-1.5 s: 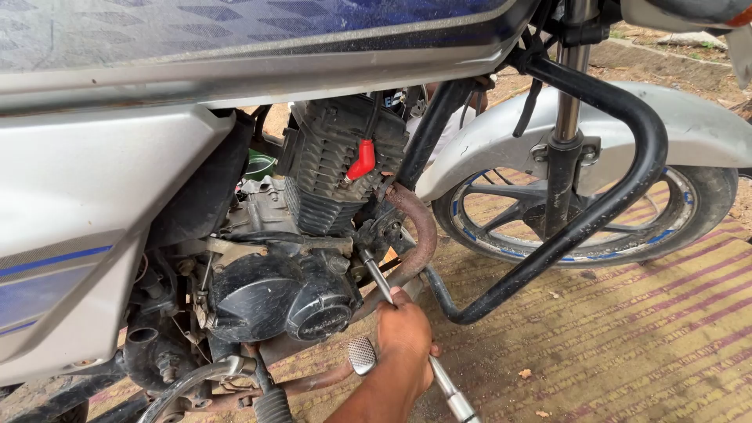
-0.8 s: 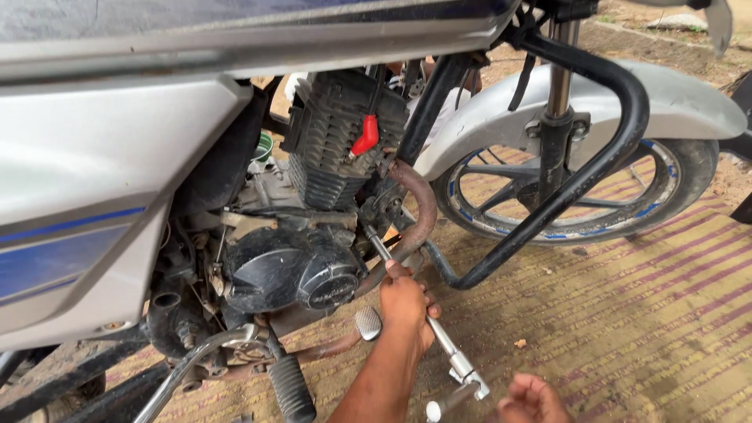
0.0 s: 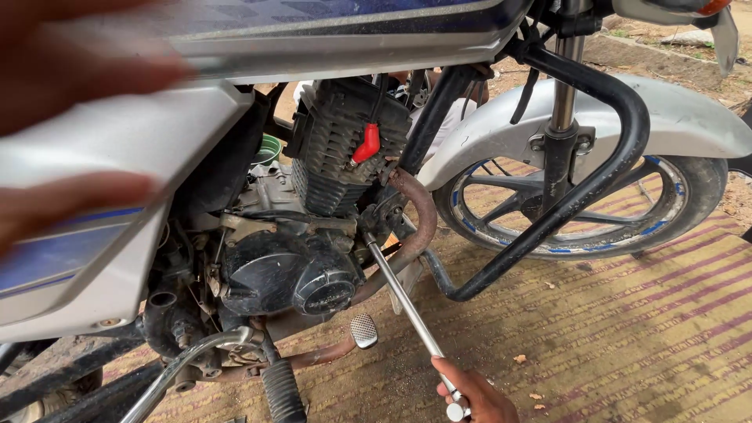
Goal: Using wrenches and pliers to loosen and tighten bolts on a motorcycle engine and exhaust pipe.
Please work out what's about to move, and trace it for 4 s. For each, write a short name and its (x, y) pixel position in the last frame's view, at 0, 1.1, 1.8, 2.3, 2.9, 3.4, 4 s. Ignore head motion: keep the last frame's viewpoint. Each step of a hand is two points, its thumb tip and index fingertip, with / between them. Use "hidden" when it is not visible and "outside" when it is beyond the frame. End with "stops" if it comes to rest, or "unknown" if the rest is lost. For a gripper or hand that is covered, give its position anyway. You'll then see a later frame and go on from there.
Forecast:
right hand: (455, 395)/(441, 354) (445, 387)/(428, 342) (463, 396)/(430, 369) (483, 361)/(494, 330) outside outside (484, 380)/(416, 390)

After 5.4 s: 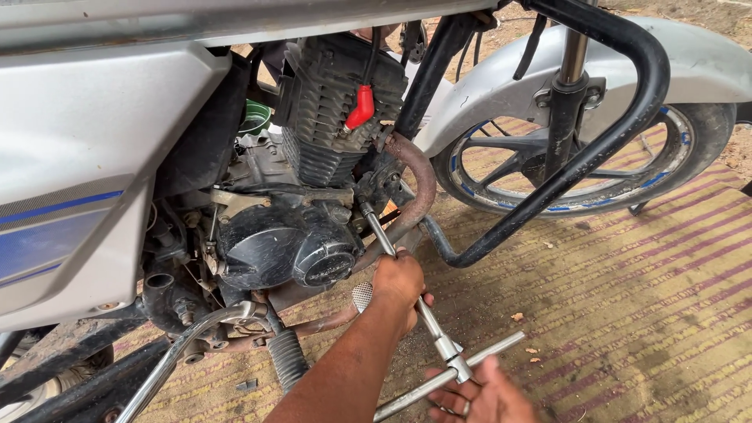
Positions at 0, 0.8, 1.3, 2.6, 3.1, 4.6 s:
chrome T-handle socket wrench: (430, 322) (470, 342) (485, 349) (462, 359) (415, 347) (388, 325)
left hand: (404, 252)/(413, 264) (451, 365)/(425, 351) (402, 347)/(387, 322) (421, 360)/(394, 358) (420, 353)/(384, 325) (447, 383)/(413, 346)

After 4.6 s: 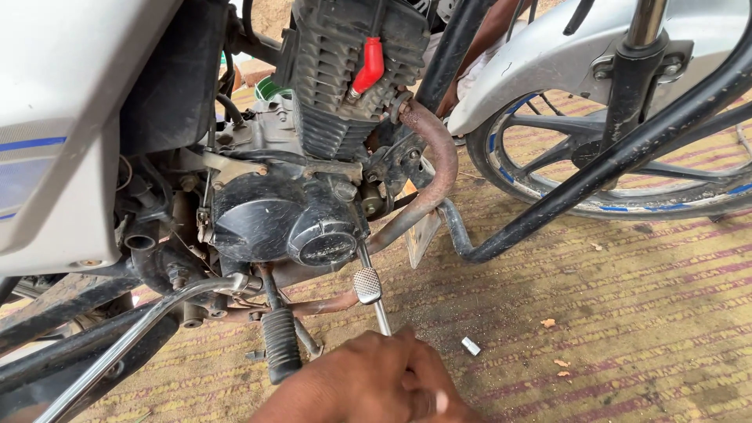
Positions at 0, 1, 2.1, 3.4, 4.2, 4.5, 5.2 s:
chrome T-handle socket wrench: (383, 320) (390, 342) (407, 356) (407, 335) (406, 345) (406, 351) (415, 343)
left hand: (431, 402)/(404, 349) (372, 405)/(388, 323) outside/(385, 360) outside/(288, 362) (415, 316)/(392, 307) (405, 314)/(405, 319) (404, 305)/(412, 309)
right hand: (383, 377)/(387, 346) (391, 415)/(433, 406) (416, 393)/(438, 341) (416, 372)/(433, 331) (413, 385)/(423, 356) (416, 393)/(418, 351) (433, 394)/(456, 386)

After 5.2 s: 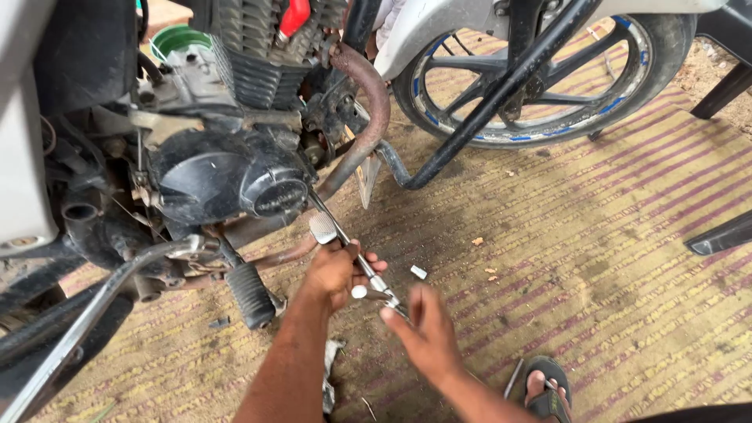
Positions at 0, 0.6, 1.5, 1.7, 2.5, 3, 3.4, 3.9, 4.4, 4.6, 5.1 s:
right hand: (390, 312)/(409, 303) (379, 308)/(385, 256) (373, 311)/(389, 266) (382, 314)/(360, 289) (374, 298)/(367, 285) (415, 292)/(366, 325) (388, 305)/(375, 310) (399, 281)/(403, 282) (345, 357)/(346, 311) (356, 346)/(358, 326) (362, 325)/(359, 312)

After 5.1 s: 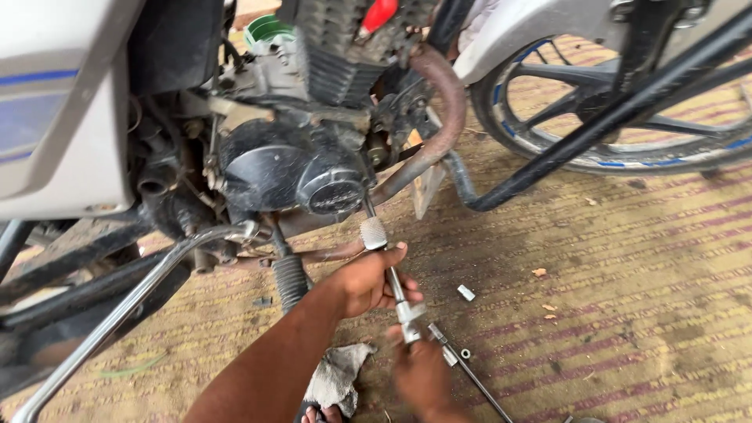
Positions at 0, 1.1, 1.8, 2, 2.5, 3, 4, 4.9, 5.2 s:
chrome T-handle socket wrench: (398, 295) (410, 288) (416, 292) (419, 292) (421, 287) (419, 292) (405, 302) (408, 298) (408, 296)
left hand: (401, 247)/(409, 262) (400, 247)/(409, 259) (400, 246)/(411, 257) (402, 246)/(412, 254) (398, 237)/(411, 247) (400, 239)/(409, 246) (391, 255)/(397, 260) (399, 260)/(395, 260) (399, 259)/(401, 263)
right hand: (389, 344)/(387, 329) (437, 339)/(433, 319) (457, 340)/(445, 322) (457, 342)/(472, 300) (494, 309)/(486, 296) (470, 321)/(458, 312) (428, 325)/(438, 323) (431, 316)/(435, 320) (431, 314)/(431, 316)

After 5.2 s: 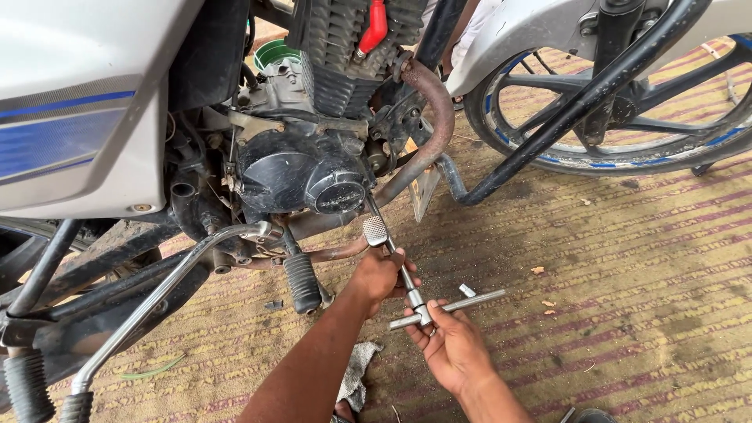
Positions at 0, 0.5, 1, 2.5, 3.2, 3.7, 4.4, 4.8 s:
left hand: (401, 252)/(403, 257) (406, 255)/(410, 256) (400, 248)/(406, 253) (399, 246)/(411, 258) (398, 237)/(408, 245) stops
right hand: (431, 302)/(431, 304) (414, 299)/(422, 301) (390, 370)/(393, 318) (431, 346)/(430, 318) (457, 320)/(448, 304) (447, 327)/(438, 303) (414, 338)/(393, 312) (473, 301)/(470, 274)

